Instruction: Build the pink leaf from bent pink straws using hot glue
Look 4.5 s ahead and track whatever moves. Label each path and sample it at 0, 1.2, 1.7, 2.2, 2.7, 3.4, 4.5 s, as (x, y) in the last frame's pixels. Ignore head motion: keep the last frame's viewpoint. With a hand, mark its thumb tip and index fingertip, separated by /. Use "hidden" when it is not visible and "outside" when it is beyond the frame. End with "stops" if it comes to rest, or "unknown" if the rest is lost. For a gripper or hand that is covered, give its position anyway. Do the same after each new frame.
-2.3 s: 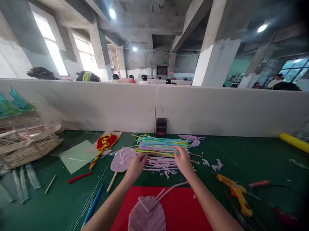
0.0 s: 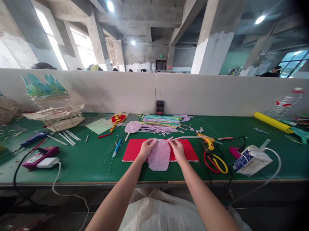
right hand: (169, 139)/(169, 142) (169, 140)/(168, 142) (168, 142)/(168, 143) (168, 142)/(169, 142) (168, 142)/(167, 145) (165, 144)/(166, 146) (189, 138)/(189, 144)

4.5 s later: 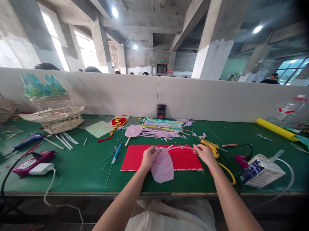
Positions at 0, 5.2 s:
pink pipe-cleaner leaf: (162, 165) (158, 156)
small pink fan with handle: (133, 132) (126, 113)
left hand: (159, 150)/(158, 152) (121, 125)/(122, 124)

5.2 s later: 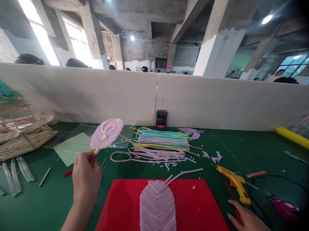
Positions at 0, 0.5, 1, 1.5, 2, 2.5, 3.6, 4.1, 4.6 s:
small pink fan with handle: (106, 134) (122, 153) (122, 154) (122, 154) (122, 154) (122, 152) (113, 140) (121, 152) (121, 153)
left hand: (95, 159)/(96, 157) (111, 171)/(117, 170) (138, 179)/(137, 179) (144, 194)/(146, 191) (144, 183)/(147, 178) (126, 166)/(126, 163) (104, 160)/(109, 157) (110, 169)/(115, 166) (147, 174)/(145, 173)

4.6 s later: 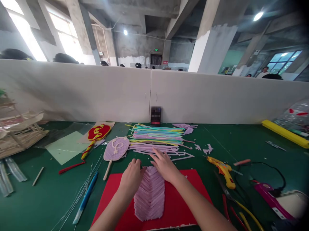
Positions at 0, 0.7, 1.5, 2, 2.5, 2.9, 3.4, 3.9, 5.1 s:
left hand: (142, 168)/(141, 167) (144, 169)/(146, 167) (150, 163)/(150, 161) (149, 163)/(149, 161) (150, 163)/(150, 162) (150, 164)/(151, 164) (147, 164)/(148, 162) (130, 160)/(132, 157) (115, 158)/(114, 161)
right hand: (153, 162)/(149, 155) (204, 185)/(197, 177) (190, 188)/(190, 175) (186, 169)/(179, 164) (164, 155)/(160, 152) (159, 151)/(156, 146) (164, 157)/(160, 155) (162, 151)/(160, 148) (163, 151)/(160, 149)

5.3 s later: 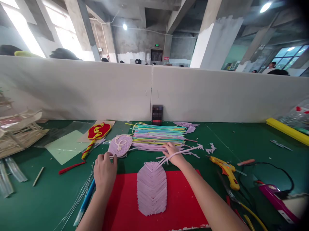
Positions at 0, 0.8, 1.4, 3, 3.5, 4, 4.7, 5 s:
pink pipe-cleaner leaf: (152, 188) (153, 189) (154, 190) (155, 171) (159, 176) (160, 177) (150, 165) (154, 170)
red and yellow scissors: (234, 204) (234, 204) (234, 204) (187, 163) (185, 160) (187, 159) (192, 170) (192, 180)
left hand: (116, 156)/(113, 155) (146, 169)/(151, 162) (150, 169)/(152, 167) (157, 154)/(154, 154) (158, 160)/(157, 159) (161, 162)/(161, 163) (147, 149)/(146, 147) (151, 153)/(151, 152)
right hand: (165, 151)/(161, 148) (174, 164)/(162, 152) (161, 164)/(162, 164) (177, 157)/(178, 162) (173, 159)/(178, 161) (175, 158)/(180, 161) (188, 169)/(190, 180) (186, 181)/(197, 188)

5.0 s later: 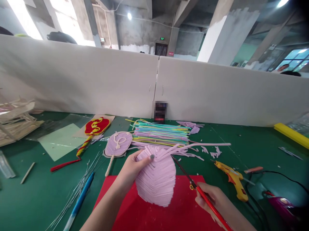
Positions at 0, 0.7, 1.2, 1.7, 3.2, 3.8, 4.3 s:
pink pipe-cleaner leaf: (155, 176) (159, 183) (159, 186) (159, 187) (158, 188) (158, 189) (156, 183)
red and yellow scissors: (199, 190) (197, 191) (196, 191) (196, 192) (193, 191) (193, 192) (202, 191)
left hand: (155, 157)/(154, 154) (161, 165)/(160, 164) (161, 165)/(160, 165) (161, 165)/(160, 165) (161, 167)/(159, 168) (161, 167)/(158, 168) (158, 161)/(156, 157)
right hand: (193, 193)/(206, 201) (192, 188)/(199, 198) (187, 197)/(199, 204) (185, 196)/(196, 204) (185, 196)/(191, 203) (185, 195)/(189, 203) (198, 190)/(199, 202)

